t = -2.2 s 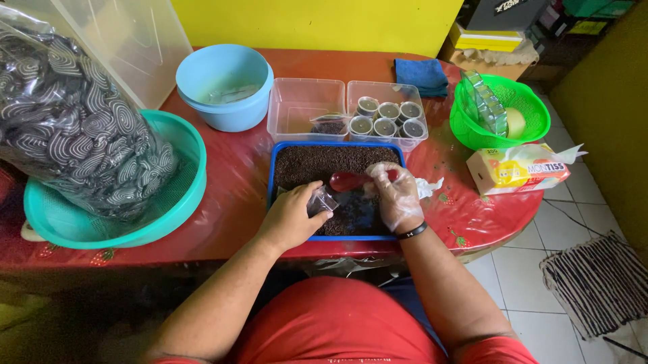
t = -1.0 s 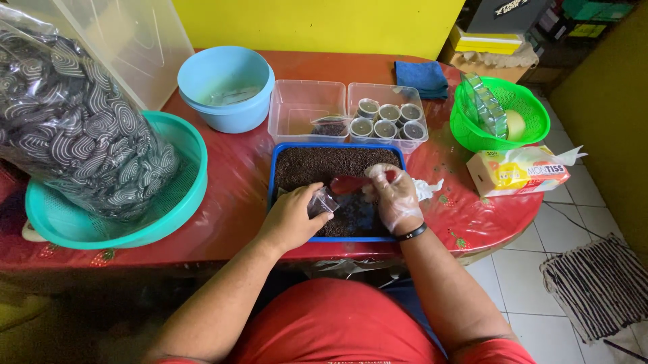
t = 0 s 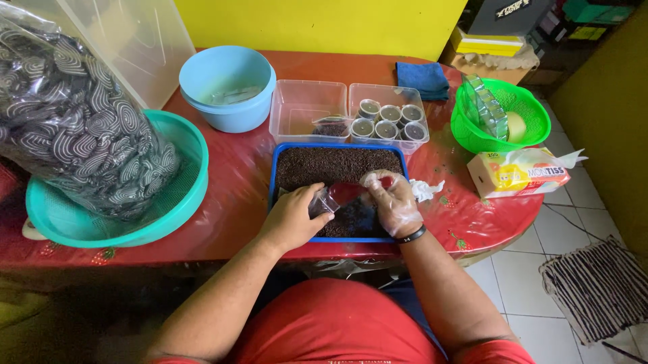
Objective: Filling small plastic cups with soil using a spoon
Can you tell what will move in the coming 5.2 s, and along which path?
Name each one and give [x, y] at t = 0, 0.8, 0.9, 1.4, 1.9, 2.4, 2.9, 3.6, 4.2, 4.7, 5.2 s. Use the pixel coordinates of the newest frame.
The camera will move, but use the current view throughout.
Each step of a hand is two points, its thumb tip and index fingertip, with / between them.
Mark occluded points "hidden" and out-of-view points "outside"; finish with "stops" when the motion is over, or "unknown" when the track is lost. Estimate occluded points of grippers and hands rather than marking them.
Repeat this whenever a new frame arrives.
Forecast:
red plastic spoon: [354, 188] [364, 187] [364, 187] [365, 185] [364, 185] [363, 188] [360, 188] [354, 189] [371, 178] [364, 176] [357, 199]
small clear plastic bag: [322, 203] [325, 205] [327, 206] [326, 204] [308, 193] [317, 189] [314, 196] [307, 185] [330, 193] [328, 194] [317, 192]
left hand: [329, 216]/[323, 185] [316, 209]/[326, 184] [315, 211]/[333, 186] [318, 205]/[324, 202] [300, 192]/[294, 196] [307, 191]/[301, 196] [308, 192]/[297, 192] [303, 191]/[295, 151] [325, 205]/[327, 171] [338, 209]/[327, 174] [333, 206]/[315, 166]
right hand: [368, 177]/[362, 182] [383, 167]/[377, 176] [381, 166]/[376, 176] [384, 165]/[380, 174] [381, 166]/[377, 176] [376, 170]/[370, 178] [373, 170]/[368, 179] [364, 174]/[357, 183] [409, 160]/[391, 171] [395, 160]/[384, 167] [366, 172]/[363, 184]

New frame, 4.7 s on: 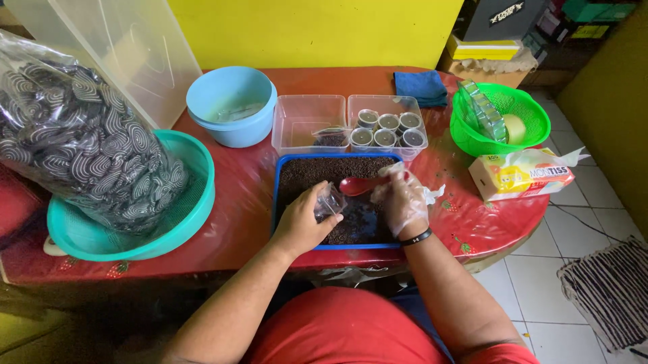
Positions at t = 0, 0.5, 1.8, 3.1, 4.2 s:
red plastic spoon: [364, 184] [359, 207] [355, 187] [355, 185] [364, 183]
left hand: [339, 217]/[326, 183] [333, 214]/[315, 176] [338, 226]/[325, 184] [336, 221]/[323, 190] [337, 225]/[323, 192]
right hand: [394, 167]/[383, 174] [366, 180]/[364, 191] [382, 178]/[374, 181] [377, 175]/[371, 179] [386, 170]/[378, 175]

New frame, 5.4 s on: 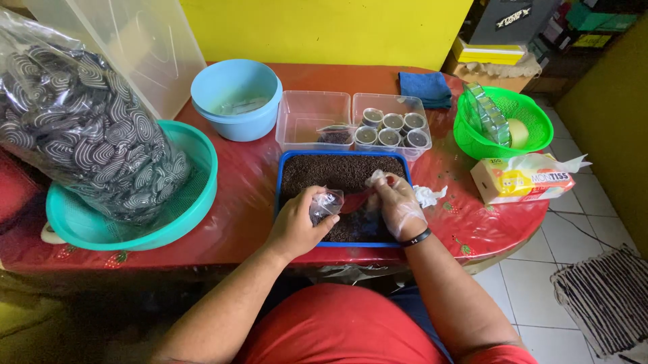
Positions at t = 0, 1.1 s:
right hand: [375, 177]/[373, 182] [358, 193]/[352, 198]

